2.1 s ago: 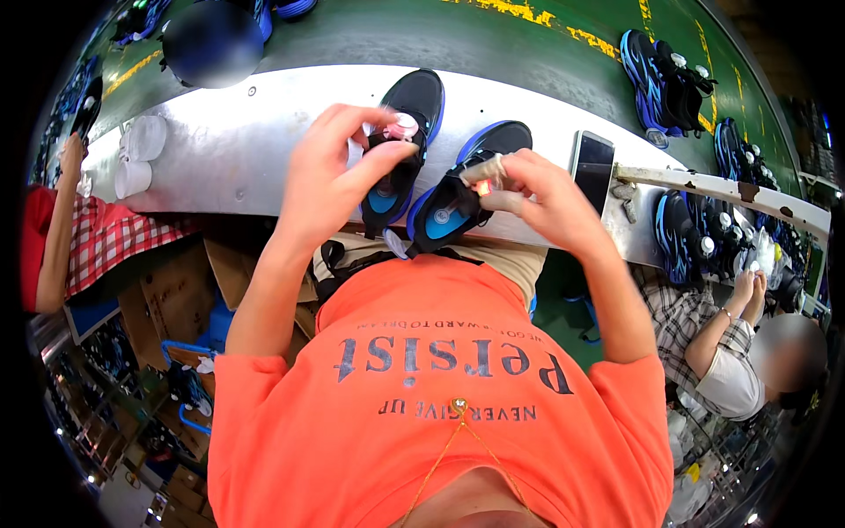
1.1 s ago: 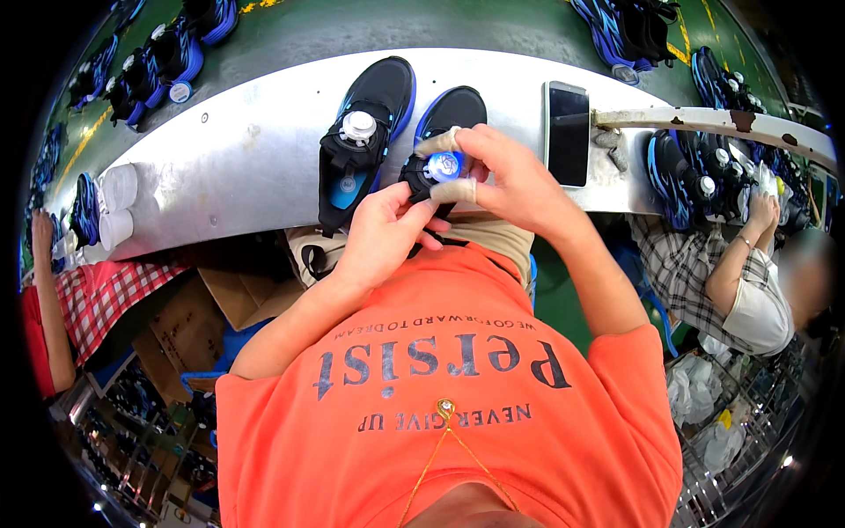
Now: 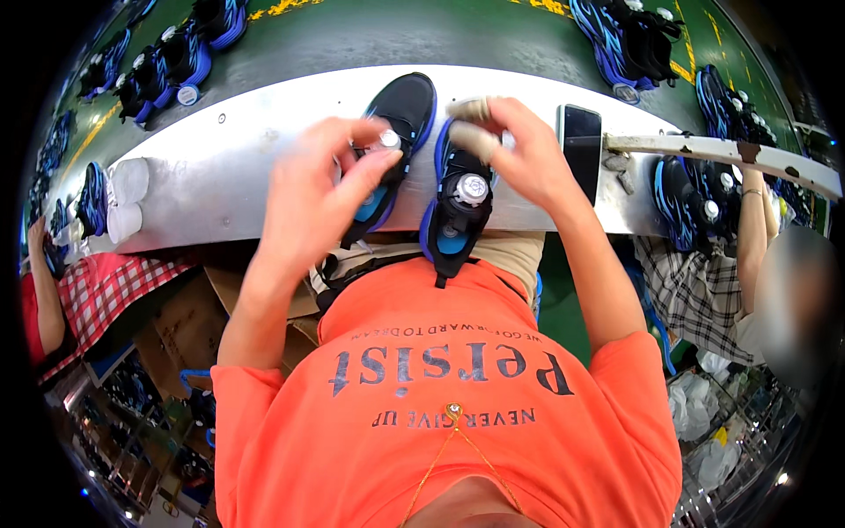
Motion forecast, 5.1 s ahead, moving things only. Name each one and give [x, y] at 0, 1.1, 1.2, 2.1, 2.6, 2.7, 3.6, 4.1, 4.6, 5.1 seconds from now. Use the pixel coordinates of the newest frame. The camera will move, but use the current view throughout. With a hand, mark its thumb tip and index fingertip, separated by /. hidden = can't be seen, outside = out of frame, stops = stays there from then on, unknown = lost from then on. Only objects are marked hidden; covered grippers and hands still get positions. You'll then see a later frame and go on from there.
black and blue sneaker with dial: [385, 148] [382, 193] [378, 193] [373, 197] [370, 167] [384, 143] [398, 95] [351, 113] stops
black and blue sneaker with dial: [461, 191] [461, 191] [461, 191] [461, 191] [458, 174] [462, 163] [465, 83] [437, 157] [456, 174] [466, 163]
left hand: [394, 171]/[397, 152] [391, 206]/[393, 163] [378, 210]/[395, 171] [377, 213]/[386, 179] [425, 259]/[421, 232] [430, 218]/[424, 206] [398, 134]/[378, 110] [390, 180]/[383, 160] [419, 164]/[405, 179] [453, 193]/[457, 209]
right hand: [455, 140]/[452, 112] [341, 116]/[336, 95] [339, 117]/[333, 96] [337, 118]/[329, 101] [460, 82]/[451, 76] [468, 79]/[459, 72] [441, 195]/[449, 161] [498, 174]/[475, 120] [482, 197]/[454, 164] [485, 195]/[477, 153]

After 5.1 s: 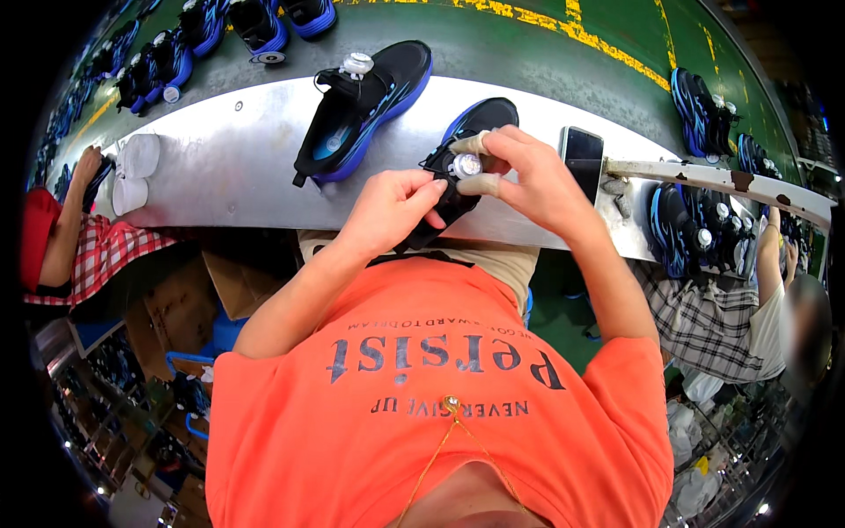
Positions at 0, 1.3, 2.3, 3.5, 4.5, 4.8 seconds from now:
black and blue sneaker with dial: [362, 106] [415, 146] [434, 141] [477, 164] [482, 158] [482, 158]
black and blue sneaker with dial: [458, 168] [496, 174] [496, 174] [518, 183] [524, 180] [530, 179]
left hand: [439, 188]/[443, 204] [388, 131]/[389, 128] [416, 177]/[422, 183] [465, 184]/[479, 163] [490, 198]/[493, 194] [527, 194]/[529, 204]
right hand: [468, 190]/[463, 152] [444, 154]/[415, 124] [418, 165]/[424, 140] [516, 194]/[524, 173] [522, 180]/[530, 159] [537, 144]/[532, 132]

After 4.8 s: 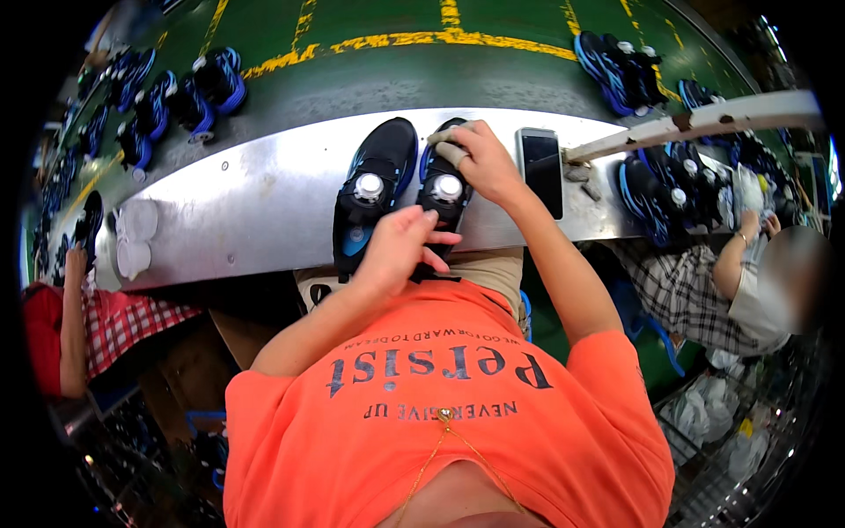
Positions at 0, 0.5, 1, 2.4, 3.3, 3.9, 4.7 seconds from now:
black and blue sneaker with dial: [371, 185] [371, 185] [371, 185] [371, 185] [375, 200] [374, 210] [365, 204]
black and blue sneaker with dial: [445, 187] [447, 185] [450, 184] [454, 181] [449, 208] stops
left hand: [433, 206]/[443, 215] [441, 217]/[456, 222] [439, 215]/[456, 220] [446, 212]/[460, 217] [383, 206]/[394, 177] [385, 224]/[392, 188] [355, 250]/[374, 258]
right hand: [441, 150]/[435, 139] [460, 205]/[437, 179] [451, 200]/[442, 171] [458, 199]/[453, 174] [362, 147]/[361, 122] [355, 161]/[348, 140] [383, 207]/[365, 187]

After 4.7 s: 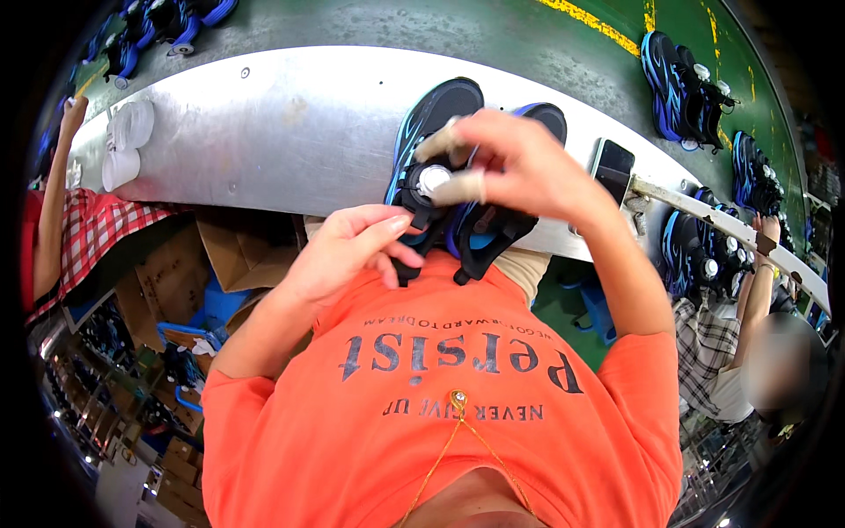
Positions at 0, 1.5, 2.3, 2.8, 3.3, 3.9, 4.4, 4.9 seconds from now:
black and blue sneaker with dial: [429, 169] [457, 157] outside stops
black and blue sneaker with dial: [506, 198] [517, 168] outside stops
black and blue sneaker with dial: [664, 86] [664, 86] [653, 74] [473, 95] [444, 111] stops
black and blue sneaker with dial: [701, 103] [701, 103] [694, 87] [541, 99] [495, 168] [511, 184] stops
left hand: [398, 213]/[413, 225] [458, 186]/[453, 179] [376, 75]/[388, 65] [461, 131]/[448, 96] [428, 190]/[435, 164] [480, 169]/[464, 174] [488, 197]/[489, 203] [478, 200]/[484, 199]
right hand: [450, 180]/[434, 147] [598, 107]/[588, 89] [684, 106]/[699, 108] [524, 163]/[532, 143] [555, 197]/[541, 152] [524, 200]/[514, 168] [518, 203]/[525, 176] [531, 173]/[530, 144]

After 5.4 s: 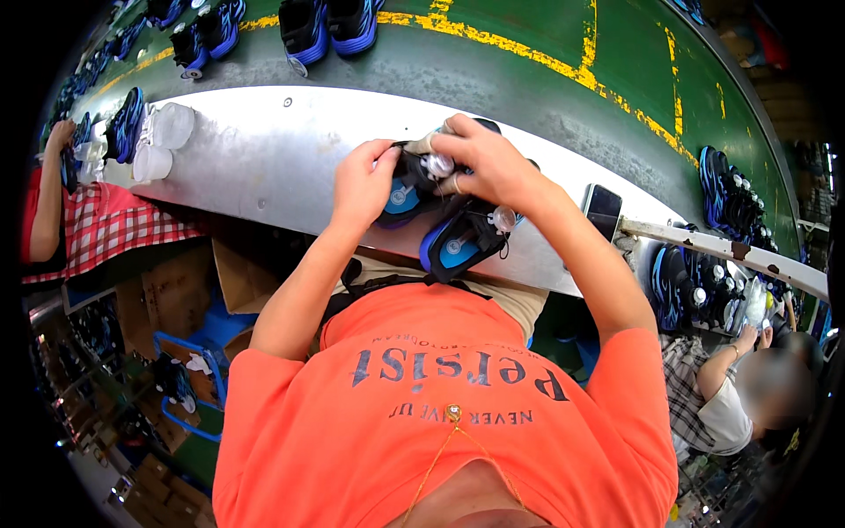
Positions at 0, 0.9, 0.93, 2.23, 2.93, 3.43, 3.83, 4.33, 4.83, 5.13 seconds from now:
black and blue sneaker with dial: [478, 227] [478, 227] [478, 227] [495, 220] [493, 222] [489, 224] [491, 227] stops
left hand: [399, 155]/[397, 146] [428, 193]/[422, 204] [428, 190]/[424, 202] [481, 255]/[489, 259] [476, 256]/[484, 264] [482, 254]/[488, 264] [482, 257]/[489, 265] [486, 266]/[493, 273] stops
right hand: [446, 189]/[425, 148] [431, 175]/[437, 150] [432, 175]/[440, 150] [499, 244]/[503, 212] [498, 247]/[499, 217] [510, 225]/[508, 205] [491, 254]/[488, 231] [494, 263]/[490, 229] stops

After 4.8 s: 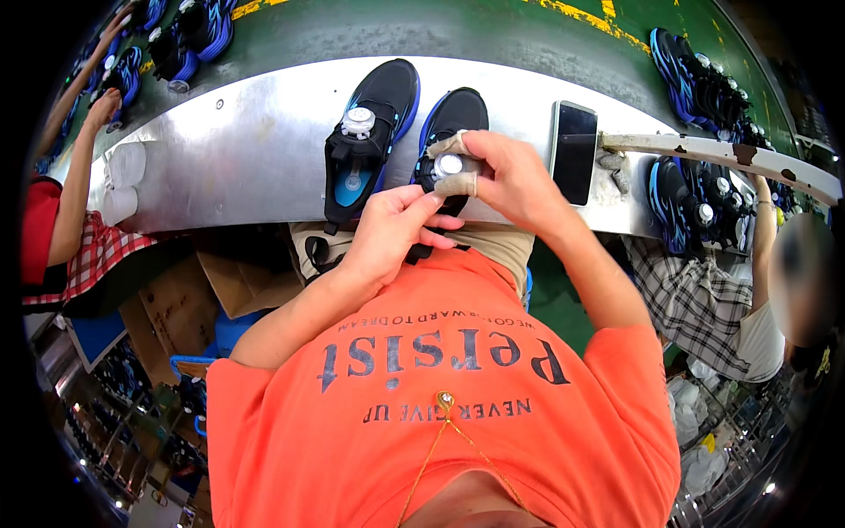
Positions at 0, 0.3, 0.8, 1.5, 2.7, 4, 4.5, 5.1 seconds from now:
black and blue sneaker with dial: [368, 137] [368, 137] [367, 129] [385, 174] [388, 179] [384, 156] [390, 155] [393, 148]
left hand: [438, 194]/[451, 198] [435, 193]/[450, 197] [364, 134]/[362, 118] [370, 169]/[388, 147] [375, 181]/[365, 147] [371, 168]/[385, 176] [373, 168]/[389, 173] [374, 162]/[391, 167]
right hand: [447, 187]/[438, 155] [450, 184]/[437, 153] [445, 92]/[443, 74] [355, 93]/[354, 77] [358, 99]/[354, 87] [393, 152]/[357, 139] [376, 159]/[363, 140] [388, 145]/[386, 128]

